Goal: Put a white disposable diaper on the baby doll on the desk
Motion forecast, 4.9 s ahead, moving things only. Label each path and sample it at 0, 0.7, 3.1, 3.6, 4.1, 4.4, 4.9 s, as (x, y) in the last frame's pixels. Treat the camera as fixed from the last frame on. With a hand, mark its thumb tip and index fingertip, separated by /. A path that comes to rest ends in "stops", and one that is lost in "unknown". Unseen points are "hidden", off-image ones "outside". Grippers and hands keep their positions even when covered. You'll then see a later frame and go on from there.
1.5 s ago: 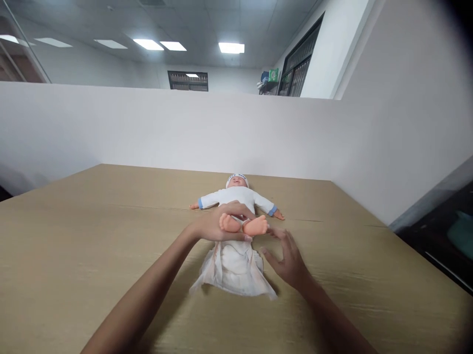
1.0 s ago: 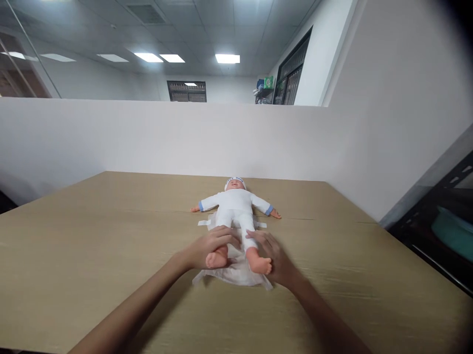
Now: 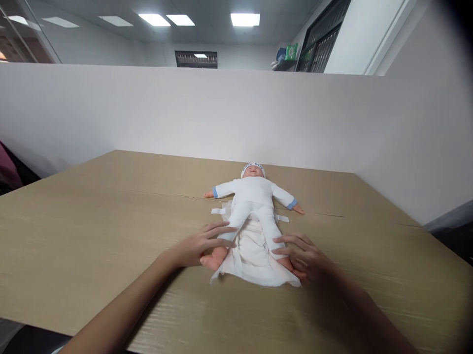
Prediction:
baby doll in white outfit: (253, 203) (254, 203) (253, 226) stops
white disposable diaper: (253, 251) (252, 249) (252, 229) (252, 234) (252, 234) (253, 234) (256, 240)
left hand: (216, 256)/(235, 247) (220, 275)/(234, 248) unknown
right hand: (292, 257)/(276, 255) (280, 281)/(273, 254) (272, 218)/(270, 220) (275, 218)/(270, 221) (274, 219)/(267, 218) stops

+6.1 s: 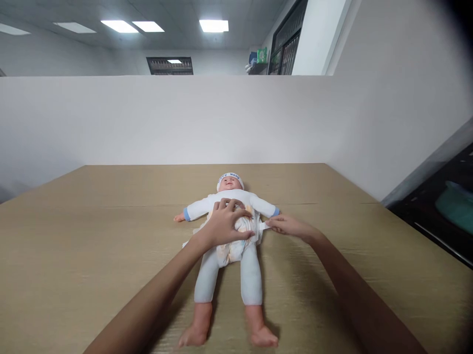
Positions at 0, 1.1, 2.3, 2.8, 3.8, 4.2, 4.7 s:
right hand: (263, 223)/(275, 232) (254, 213)/(254, 224) (251, 213)/(252, 222) (250, 214)/(252, 222) (247, 215)/(255, 222) (251, 215)/(253, 220) (253, 220)/(245, 217)

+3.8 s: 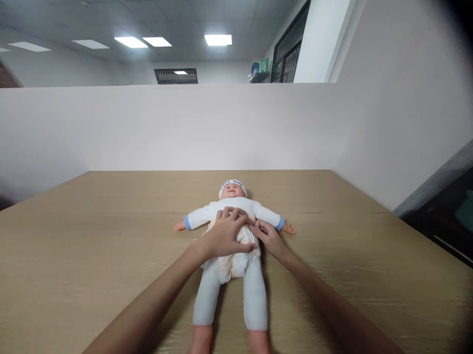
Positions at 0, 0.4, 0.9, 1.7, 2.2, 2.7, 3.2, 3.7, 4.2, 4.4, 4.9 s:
left hand: (256, 248)/(252, 228) (258, 248)/(254, 225) (257, 248)/(253, 220) (212, 231)/(213, 223) (209, 226)/(205, 221) (198, 227)/(191, 235) (198, 254)/(185, 257) (198, 230)/(191, 243) (204, 225)/(203, 238) (206, 226)/(204, 238) (203, 222)/(200, 236)
right hand: (251, 225)/(259, 233) (255, 225)/(257, 231) (257, 231)/(248, 227) (257, 233)/(247, 226) stops

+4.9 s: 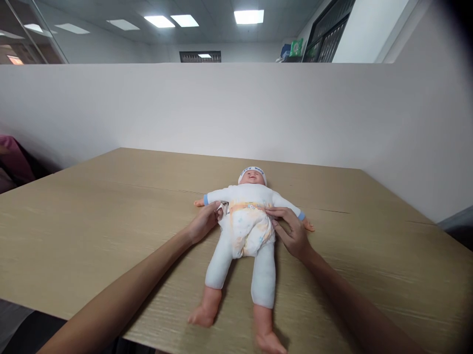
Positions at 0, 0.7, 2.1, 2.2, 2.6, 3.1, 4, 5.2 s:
left hand: (223, 202)/(218, 214) (233, 205)/(228, 213) (236, 206)/(230, 211) (236, 206)/(230, 211) (239, 207)/(229, 212) (233, 204)/(228, 207) (243, 256)/(235, 244) (238, 247)/(225, 233)
right hand: (274, 221)/(266, 213) (274, 221)/(266, 214) (274, 222)/(266, 214) (274, 222)/(265, 214) (274, 220)/(265, 214) (278, 218)/(271, 212) (273, 259)/(269, 261) (264, 249)/(275, 241)

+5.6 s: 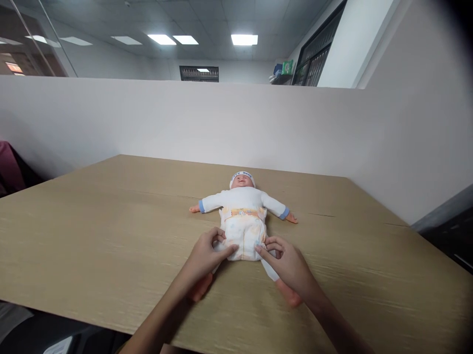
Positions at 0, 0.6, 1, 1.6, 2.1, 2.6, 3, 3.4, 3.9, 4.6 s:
left hand: (235, 246)/(227, 242) (230, 245)/(232, 235) (230, 241)/(231, 244) (235, 228)/(237, 231) (239, 253)/(242, 239) (239, 267)/(238, 241) (239, 261)/(237, 254) (235, 251)/(235, 245) (238, 253)/(240, 241) (239, 244)/(241, 232)
right hand: (258, 246)/(262, 248) (252, 245)/(252, 249) (250, 246)/(247, 247) (256, 234)/(252, 234) (251, 251)/(253, 245) (251, 258)/(251, 243) (250, 258)/(253, 255) (250, 255)/(252, 249) (252, 246)/(251, 242) (252, 244)/(250, 242)

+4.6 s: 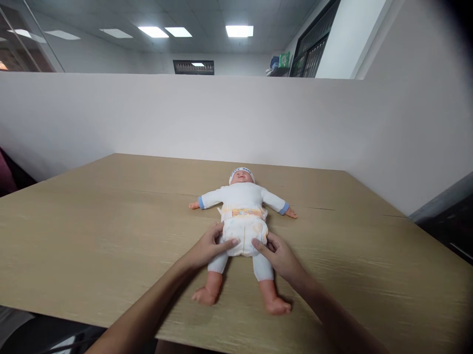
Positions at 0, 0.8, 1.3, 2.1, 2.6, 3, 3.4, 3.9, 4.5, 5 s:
left hand: (239, 240)/(240, 228) (240, 241)/(238, 247) (240, 241)/(241, 242) (238, 257)/(237, 248) (238, 255)/(238, 245) (238, 244)/(239, 239) (237, 239)/(239, 235) (237, 239)/(242, 227) (219, 219)/(219, 231) (228, 204)/(226, 207)
right hand: (252, 240)/(250, 237) (250, 241)/(248, 228) (246, 252)/(251, 247) (247, 258)/(247, 243) (249, 250)/(248, 241) (249, 244)/(248, 236) (250, 241)/(248, 231) (252, 239)/(251, 225) (276, 220)/(274, 229) (265, 211)/(262, 209)

